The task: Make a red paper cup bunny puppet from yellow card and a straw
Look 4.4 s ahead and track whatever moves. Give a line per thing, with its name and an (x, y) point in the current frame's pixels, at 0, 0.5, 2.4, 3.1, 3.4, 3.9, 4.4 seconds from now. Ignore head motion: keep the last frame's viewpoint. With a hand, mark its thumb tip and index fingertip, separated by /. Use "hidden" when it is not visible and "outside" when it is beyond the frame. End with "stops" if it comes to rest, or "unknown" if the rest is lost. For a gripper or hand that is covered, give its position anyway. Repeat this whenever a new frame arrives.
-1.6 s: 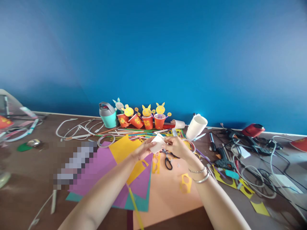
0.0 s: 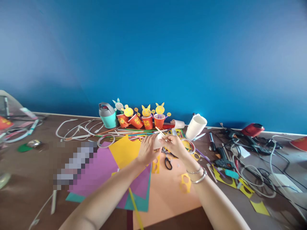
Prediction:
small white paper cup: (159, 141) (155, 138) (156, 139) (164, 150) (167, 155) (159, 143) (145, 132)
thin wooden stick: (163, 134) (186, 124) (160, 141) (166, 152) (171, 148) (195, 128) (152, 166)
left hand: (160, 146)/(159, 134) (158, 143)/(151, 133) (160, 146)/(155, 134) (167, 159)/(166, 145) (168, 164)/(170, 148) (162, 151)/(157, 137) (144, 131)/(146, 129)
right hand: (162, 138)/(165, 143) (182, 127)/(177, 126) (167, 135)/(168, 142) (166, 135)/(167, 138) (173, 129)/(174, 135) (203, 123)/(201, 125) (164, 148)/(160, 150)

